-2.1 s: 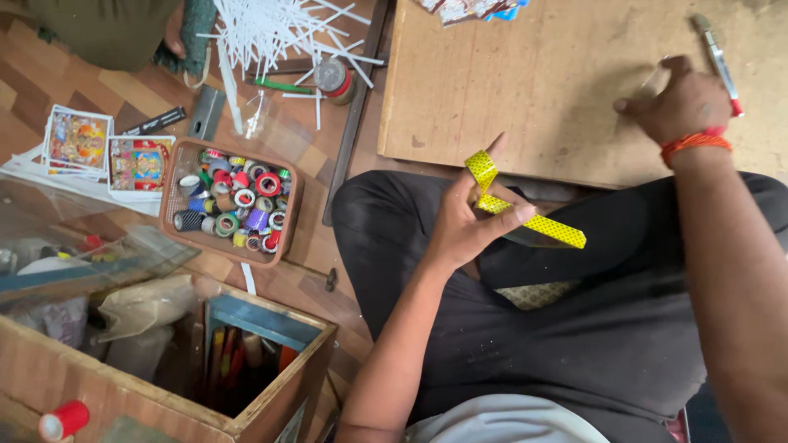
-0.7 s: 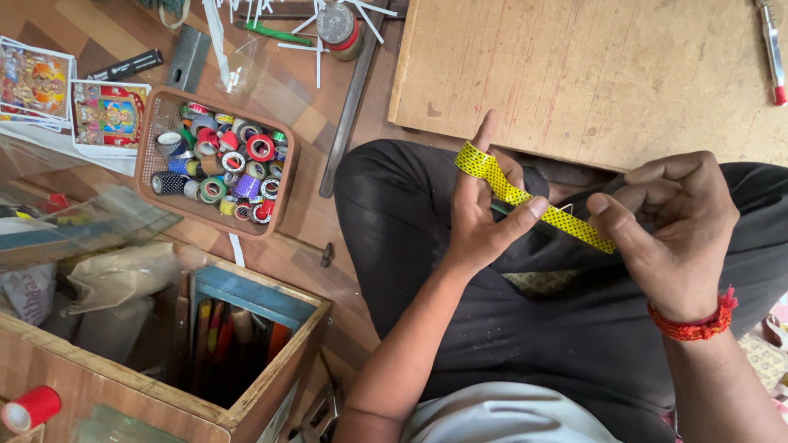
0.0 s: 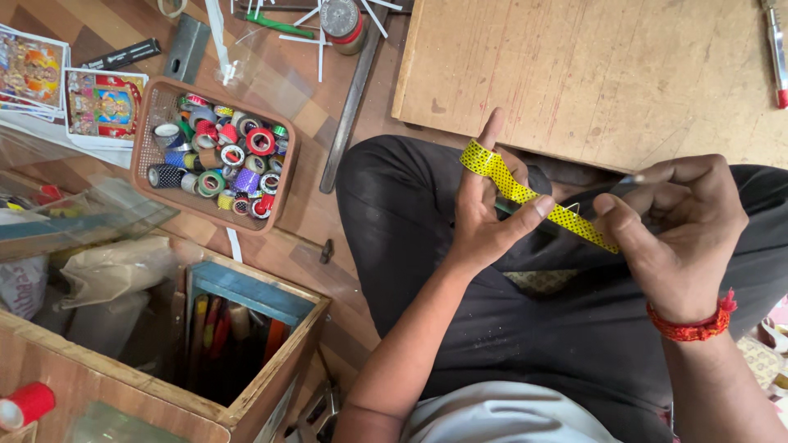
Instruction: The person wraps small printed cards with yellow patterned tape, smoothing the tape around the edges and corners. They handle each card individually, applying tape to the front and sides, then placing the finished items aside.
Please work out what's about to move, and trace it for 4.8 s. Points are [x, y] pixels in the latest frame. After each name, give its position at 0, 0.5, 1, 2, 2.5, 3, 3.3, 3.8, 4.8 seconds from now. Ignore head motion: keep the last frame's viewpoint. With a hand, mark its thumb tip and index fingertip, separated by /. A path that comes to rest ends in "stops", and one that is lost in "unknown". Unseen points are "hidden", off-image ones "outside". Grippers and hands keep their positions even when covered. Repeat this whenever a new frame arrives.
yellow dotted tape roll: [480, 159] [479, 160] [479, 160] [486, 158] [479, 159] [472, 154] [470, 166] [504, 180] [522, 232]
printed picture card with yellow taped edges: [561, 221] [560, 221] [551, 216] [563, 218] [563, 222] [554, 205] [539, 207] [562, 214] [596, 243]
clear glass shard: [609, 188] [607, 183] [635, 146] [631, 36] stops
left hand: [550, 204]/[493, 120] [550, 203]/[493, 121] [549, 204]/[493, 123] [563, 197]/[492, 112] [559, 196]/[483, 117] [540, 181]/[480, 111] [527, 181]/[475, 123] [560, 226]/[509, 136] [591, 251]/[525, 179]
right hand: [607, 194]/[651, 184] [608, 190]/[663, 180] [586, 185]/[633, 178] [571, 236]/[584, 215] [575, 244]/[609, 234] [578, 226]/[591, 205] [556, 224]/[555, 198] [588, 245]/[561, 193] [625, 262]/[652, 250]

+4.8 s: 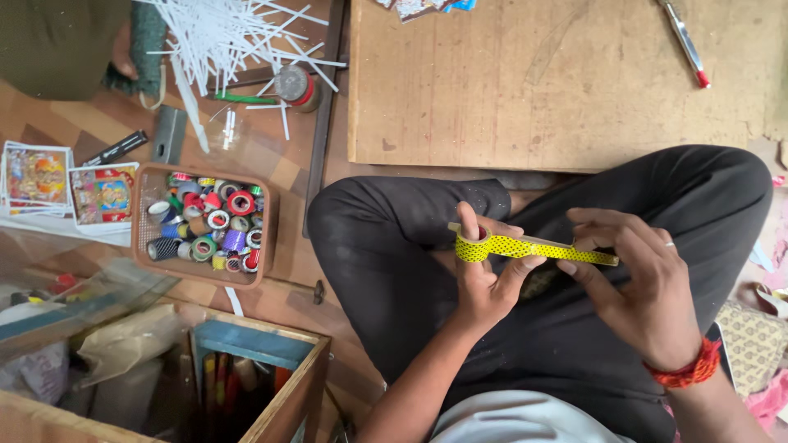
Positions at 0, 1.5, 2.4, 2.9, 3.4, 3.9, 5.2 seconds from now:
yellow dotted tape roll: [472, 249] [452, 227] [478, 200] [397, 141] [406, 145] [408, 139] [403, 132]
printed picture card with yellow taped edges: [537, 247] [525, 244] [518, 227] [501, 205] [505, 200] [508, 196] [491, 192]
left hand: [538, 255]/[463, 200] [514, 250]/[442, 183] [534, 240]/[494, 156] [403, 138]/[416, 125] [445, 154]/[410, 119] [447, 150]/[407, 112] [440, 143]/[403, 103]
right hand: [565, 261]/[583, 247] [557, 262]/[560, 244] [549, 256]/[558, 231] [539, 220]/[552, 216] [540, 216]/[549, 211] [541, 213]/[559, 223] [524, 213]/[531, 196]

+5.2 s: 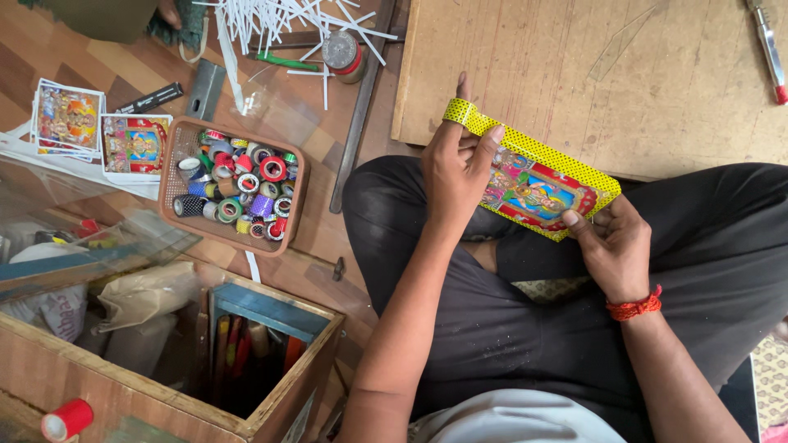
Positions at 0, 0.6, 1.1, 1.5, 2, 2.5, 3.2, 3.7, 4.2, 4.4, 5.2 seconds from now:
yellow dotted tape roll: [459, 112] [464, 111] [465, 111] [460, 115] [438, 146] [433, 157] [431, 159] [436, 164] [439, 165] [441, 171] [532, 198]
printed picture card with yellow taped edges: [539, 187] [542, 189] [542, 190] [533, 177] [535, 192] [541, 202] [526, 202] [527, 203] [534, 208] [544, 216] [590, 245]
left hand: [497, 128]/[465, 82] [505, 124]/[470, 76] [507, 126]/[466, 79] [482, 120]/[462, 82] [502, 156]/[428, 110] [482, 158]/[433, 120] [481, 162]/[429, 129] [485, 188]/[437, 134] [491, 189]/[438, 132] [495, 200]/[440, 137] [590, 243]/[550, 157]
right hand: [569, 213]/[577, 197] [620, 181]/[611, 171] [574, 186]/[564, 143] [506, 140]/[519, 131] [546, 164]/[555, 170] [504, 213]/[496, 167] [529, 220]/[532, 175] [498, 193]/[483, 165] [581, 224]/[569, 192] [596, 238]/[600, 214] [593, 250]/[605, 231]

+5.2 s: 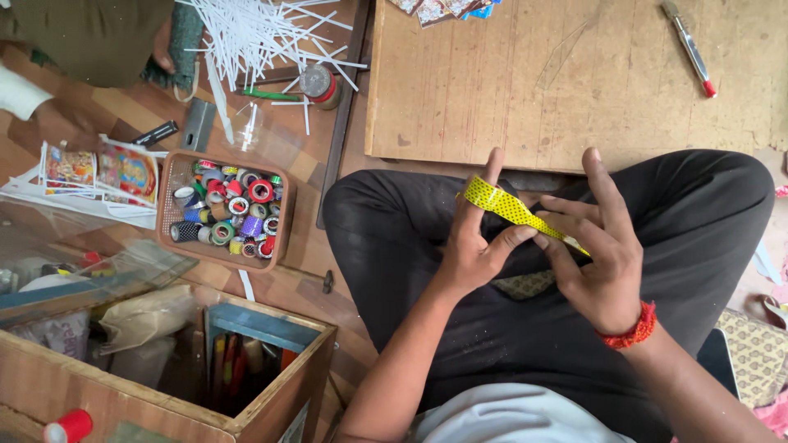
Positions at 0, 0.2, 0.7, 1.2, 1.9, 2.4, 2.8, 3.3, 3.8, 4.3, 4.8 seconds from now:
yellow dotted tape roll: [481, 193] [500, 168] [447, 112] [444, 134] [461, 128] [466, 126] [455, 119] [455, 117] [470, 85] [484, 43] [431, 105]
printed picture card with yellow taped edges: [536, 230] [523, 208] [509, 188] [514, 192] [522, 196] [524, 195] [512, 190] [519, 185] [516, 172] [509, 180] [508, 177]
left hand: [534, 228]/[494, 156] [537, 217]/[525, 163] [474, 129]/[455, 83] [481, 144]/[452, 106] [494, 141]/[475, 108] [501, 137]/[469, 95] [484, 124]/[461, 83] [504, 137]/[459, 89] [483, 96]/[473, 62] [508, 56]/[500, 25] [481, 124]/[436, 73]
right hand: [541, 235]/[546, 217] [535, 225]/[543, 202] [531, 203]/[540, 190] [535, 203]/[545, 188] [584, 180]/[579, 168] [542, 172]/[528, 141] [530, 178]/[523, 121] [534, 181]/[563, 126] [525, 181]/[531, 156] [519, 183]/[526, 160] [521, 185]/[528, 164]

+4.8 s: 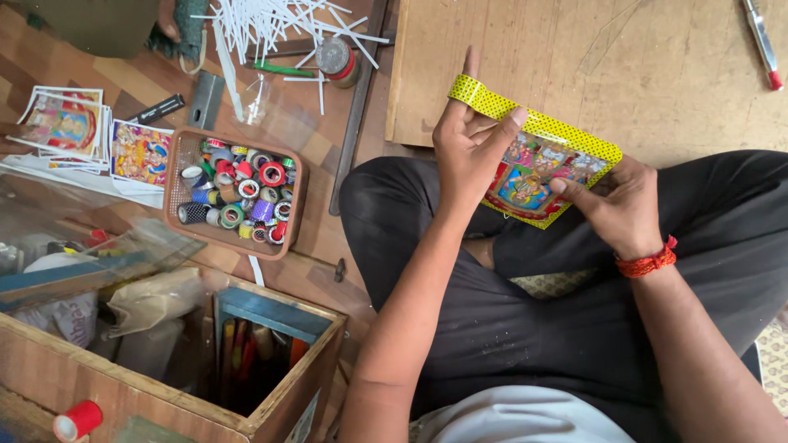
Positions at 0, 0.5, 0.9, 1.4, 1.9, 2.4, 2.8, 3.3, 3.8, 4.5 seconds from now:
yellow dotted tape roll: [465, 90] [476, 101] [480, 99] [483, 105] [467, 121] [454, 134] [456, 143] [427, 188] stops
printed picture card with yellow taped edges: [544, 172] [555, 175] [558, 179] [563, 184] [554, 196] [534, 188] [554, 203] [525, 227] stops
clear glass shard: [603, 42] [603, 42] [603, 42] [603, 42] [603, 42] [603, 42] [603, 42] [611, 27] [535, 92] [557, 95]
left hand: [520, 113]/[473, 53] [532, 121]/[480, 65] [539, 118]/[481, 62] [541, 122]/[478, 66] [540, 140]/[458, 75] [514, 144]/[442, 99] [522, 154]/[443, 103] [501, 202]/[422, 152] [524, 227]/[412, 152] [525, 220]/[410, 153]
right hand: [557, 181]/[565, 158] [562, 189]/[568, 161] [623, 171]/[622, 145] [567, 159]/[559, 113] [560, 149]/[571, 159] [539, 190]/[526, 143] [638, 237]/[624, 192] [560, 46]/outside [536, 147]/[526, 117] [539, 153]/[541, 135]

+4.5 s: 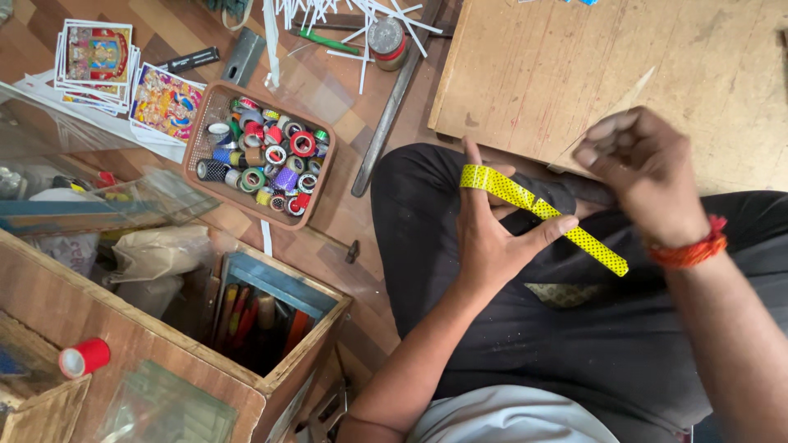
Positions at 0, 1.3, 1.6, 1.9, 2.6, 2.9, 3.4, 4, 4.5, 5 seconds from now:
yellow dotted tape roll: [475, 177] [528, 157] [520, 147] [507, 149] [511, 207] [516, 211] [503, 242] [436, 229] [488, 245] [613, 273]
printed picture card with yellow taped edges: [569, 231] [589, 224] [587, 201] [586, 208] [570, 252] [570, 249] [571, 265] [524, 264] [587, 313] [679, 339]
clear glass shard: [616, 108] [630, 95] [630, 95] [630, 95] [630, 95] [630, 95] [630, 95] [630, 95] [630, 95] hidden
left hand: [573, 222]/[466, 141] [571, 207]/[536, 121] [588, 187]/[526, 107] [587, 191]/[508, 104] [550, 278]/[518, 172] [552, 287]/[524, 175] [552, 318]/[515, 210] [485, 283]/[449, 194] [525, 287]/[522, 220] [639, 318]/[650, 265]
right hand: [586, 162]/[591, 145] [598, 240]/[592, 208] [581, 210]/[581, 175] [609, 234]/[609, 200] [610, 297]/[621, 283] [581, 289]/[575, 267] [621, 307]/[629, 272] [574, 254]/[563, 228] [634, 289]/[654, 300] [760, 365]/[762, 370]

